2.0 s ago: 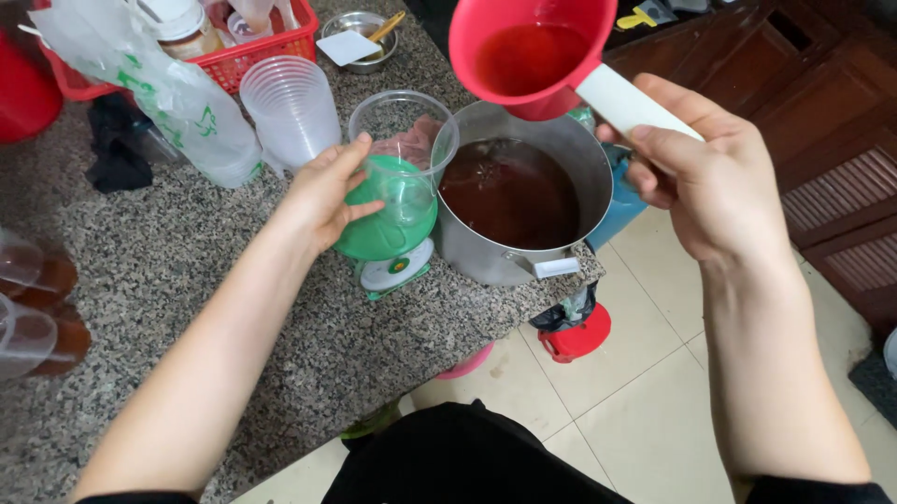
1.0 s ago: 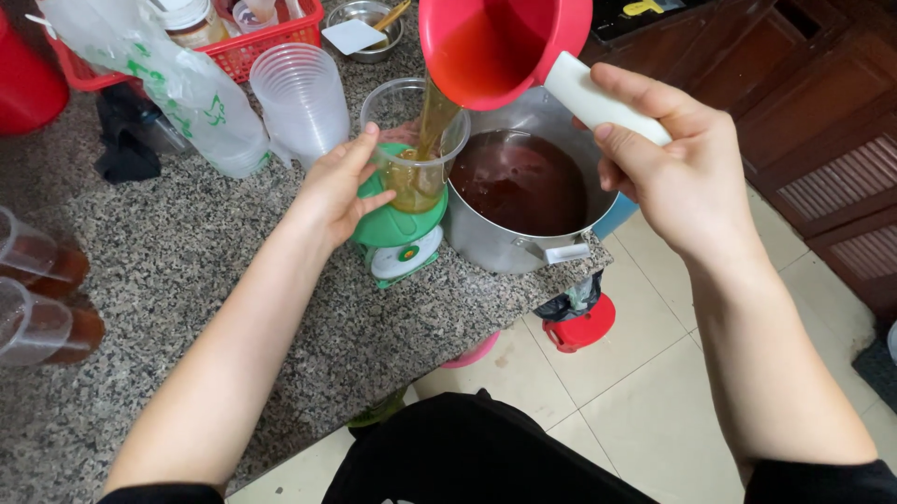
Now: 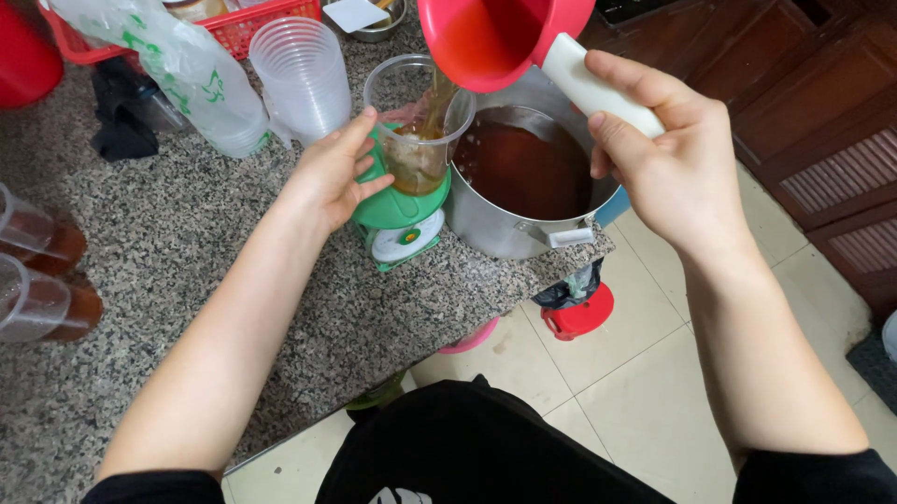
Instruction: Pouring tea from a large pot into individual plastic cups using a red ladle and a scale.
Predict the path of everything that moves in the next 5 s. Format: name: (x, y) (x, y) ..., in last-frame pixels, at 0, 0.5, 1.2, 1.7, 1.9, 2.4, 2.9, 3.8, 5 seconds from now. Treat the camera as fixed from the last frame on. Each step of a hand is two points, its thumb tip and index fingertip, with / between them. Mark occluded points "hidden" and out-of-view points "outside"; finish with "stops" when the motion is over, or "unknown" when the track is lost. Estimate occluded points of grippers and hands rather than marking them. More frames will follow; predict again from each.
red ladle with white handle: (507, 34) (502, 40) (489, 45) (477, 43) (476, 42) (541, 37) (537, 127) (565, 138) (537, 116)
clear plastic cup: (418, 123) (418, 120) (418, 117) (418, 117) (418, 117) (418, 117) (427, 117) (488, 102) (418, 100)
left hand: (369, 113)/(373, 124) (371, 116)/(368, 128) (348, 114)/(365, 132) (354, 126)/(372, 127) (357, 129)/(372, 126) (376, 143)/(359, 112) (450, 155)/(381, 57) (513, 145)/(491, 36) (441, 126)/(371, 44)
right hand: (599, 124)/(589, 61) (595, 128)/(584, 70) (584, 139)/(569, 89) (572, 147)/(555, 99) (569, 147)/(555, 100) (639, 110)/(651, 59) (598, 195)/(585, 178) (601, 216)/(591, 194) (601, 201)/(583, 181)

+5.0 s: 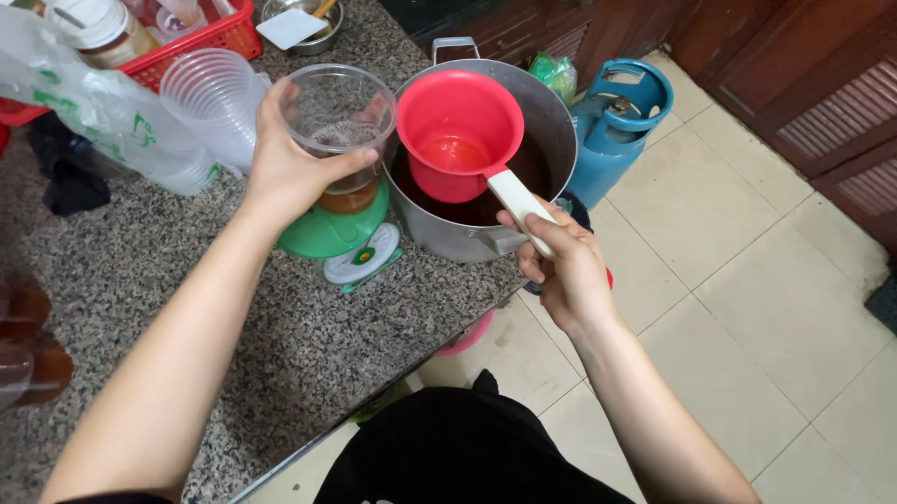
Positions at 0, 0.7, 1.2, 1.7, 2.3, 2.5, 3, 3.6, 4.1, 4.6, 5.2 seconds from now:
red ladle with white handle: (461, 137) (456, 134) (454, 129) (443, 43) (347, 57) (347, 58) (345, 56) (367, 53) (447, 60) (440, 65) (350, 45)
clear plastic cup: (339, 134) (329, 145) (327, 144) (333, 142) (337, 147) (337, 147) (337, 147) (337, 147) (332, 144) (276, 135) outside
left hand: (366, 158)/(280, 85) (350, 187)/(264, 118) (341, 194)/(267, 122) (311, 175)/(264, 138) (256, 151)/(272, 140) (257, 152)/(272, 140) (259, 150)/(277, 141) (273, 162)/(273, 142) (265, 139)/(281, 129) (213, 154)/(207, 121) outside
right hand: (537, 219)/(522, 196) (526, 209)/(512, 185) (521, 208)/(510, 181) (533, 162)/(540, 94) (445, 184)/(446, 116) (446, 186)/(445, 116) (443, 188)/(442, 116) (469, 168)/(473, 103) (531, 156)/(531, 117) (517, 166)/(511, 126) (460, 143)/(450, 103)

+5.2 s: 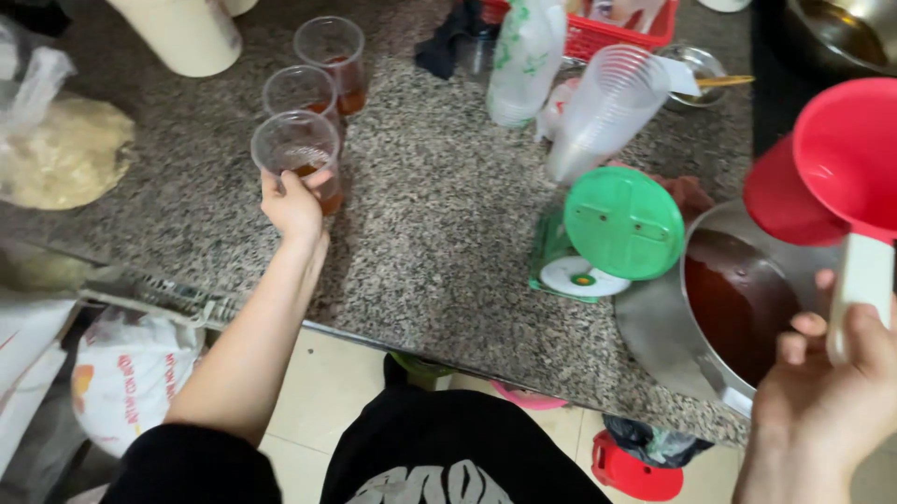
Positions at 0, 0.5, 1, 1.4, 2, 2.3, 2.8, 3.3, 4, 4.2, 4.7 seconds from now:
red ladle with white handle: (844, 168) (794, 201) (858, 239) (886, 298) (797, 280) (791, 273) (782, 283) (765, 300) (753, 302) (753, 317) (776, 322)
clear plastic cup: (301, 160) (271, 165) (291, 177) stops
clear plastic cup: hidden hidden hidden (624, 88) (599, 101) (595, 94) (585, 85) (606, 99) (615, 105) (622, 103) (624, 99)
left hand: (286, 176)/(278, 156) (282, 184)/(254, 182) (574, 130)/(568, 134) (594, 80)/(582, 80) (572, 42)/(572, 48) (570, 41)/(567, 50) (548, 73)/(548, 63) (582, 85)/(583, 62) (596, 122)/(603, 117) (599, 135)/(602, 129) (608, 119)/(620, 109)
right hand: (863, 314)/(876, 276) (826, 316)/(829, 291) (838, 360)/(850, 326) (866, 417)/(876, 389) (834, 381)/(828, 354) (834, 373)/(824, 345) (823, 365)/(826, 339) (797, 367)/(795, 376) (783, 369)/(770, 371) (783, 379)/(770, 384) (793, 381)/(780, 390)

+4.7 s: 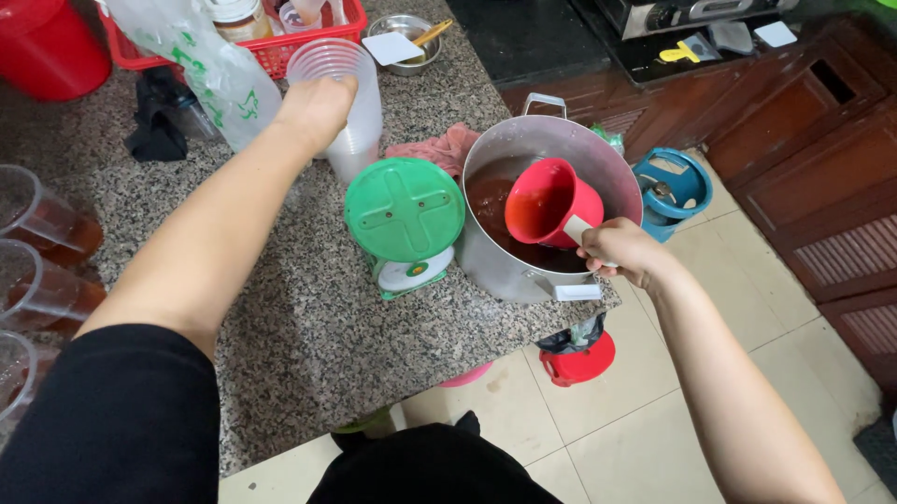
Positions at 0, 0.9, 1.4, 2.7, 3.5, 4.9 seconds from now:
red ladle with white handle: (552, 204) (551, 197) (529, 201) (548, 182) (550, 85) (531, 96)
clear plastic cup: (335, 84) (318, 102) (321, 99) (422, 165) (428, 165) (430, 165)
left hand: (335, 109)/(339, 95) (333, 110)/(333, 111) (322, 116)/(325, 122) (377, 165)/(386, 161) (413, 199)/(362, 130) (379, 163)/(391, 167)
right hand: (586, 241)/(582, 253) (560, 215)/(572, 251) (548, 218)/(564, 236) (598, 234)/(598, 241) (664, 175)/(647, 186) (633, 168)/(630, 133)

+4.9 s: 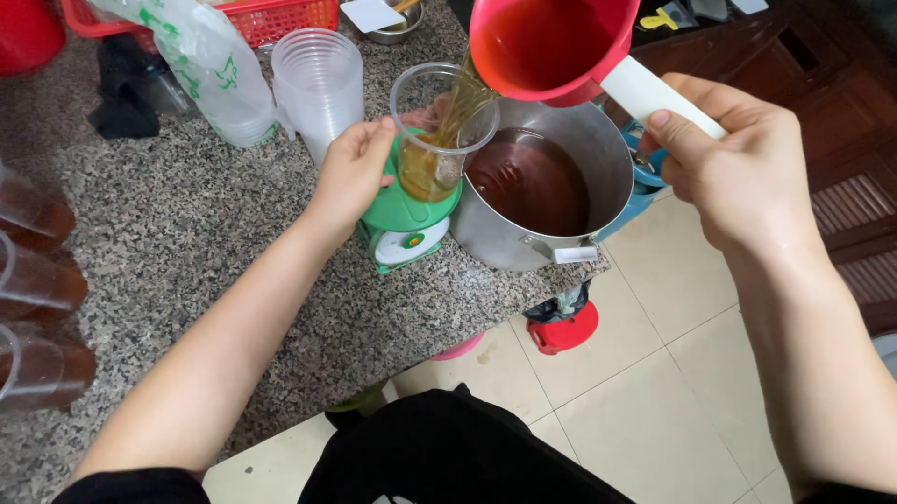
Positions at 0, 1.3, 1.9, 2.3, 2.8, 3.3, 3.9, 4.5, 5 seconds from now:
red ladle with white handle: (555, 45) (549, 61) (545, 61) (545, 60) (546, 59) (558, 59) (546, 144) (521, 160) (515, 151)
clear plastic cup: (439, 129) (437, 134) (436, 135) (436, 133) (435, 132) (436, 129) (433, 129) (143, 262) outside
left hand: (388, 126)/(397, 133) (379, 121)/(377, 140) (379, 121)/(379, 142) (378, 121)/(377, 142) (379, 120)/(379, 140) (372, 119)/(374, 132) (350, 124)/(352, 101) (122, 313)/(81, 289) (4, 496)/outside
right hand: (659, 114)/(653, 80) (657, 112)/(664, 73) (665, 107)/(665, 67) (660, 106)/(666, 64) (663, 102)/(672, 59) (706, 95)/(695, 66) (624, 160)/(609, 142) (561, 173)/(540, 160) (541, 142)/(543, 139)

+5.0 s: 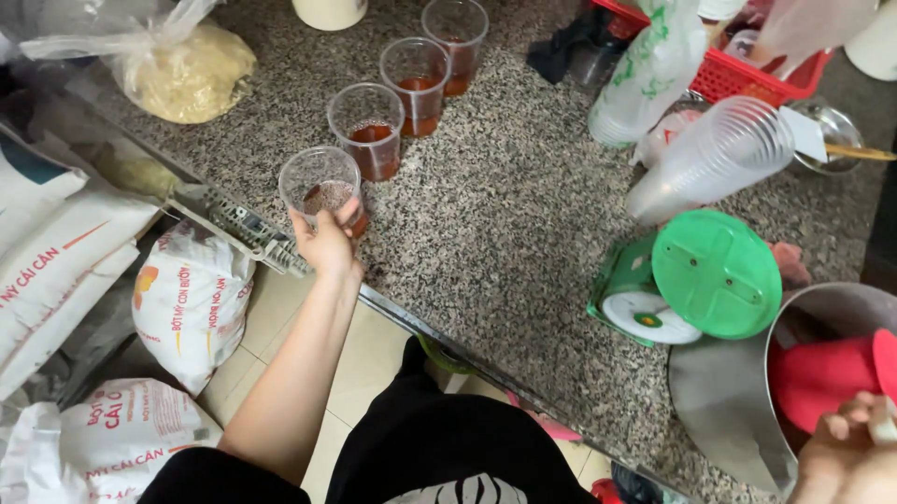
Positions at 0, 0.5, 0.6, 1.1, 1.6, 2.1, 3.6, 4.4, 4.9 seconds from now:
red ladle with white handle: (841, 381) (850, 401) (853, 412) (858, 430) (881, 414) outside (893, 434) outside outside
clear plastic cup: hidden hidden hidden (710, 175) (705, 181) (719, 183) (739, 181) (832, 310) (830, 311)
left hand: (326, 217)/(290, 202) (498, 199)/(489, 185) (576, 193)/(578, 180) (690, 131)/(689, 126) (707, 116)/(703, 118) (692, 135)/(687, 138) (710, 203)/(718, 193) (809, 270)/(818, 283) (791, 275)/(802, 292)
right hand: (887, 405)/(892, 404) outside outside/(896, 439) outside/(881, 502) outside/(848, 471) outside/(856, 479) outside/(845, 493) outside outside

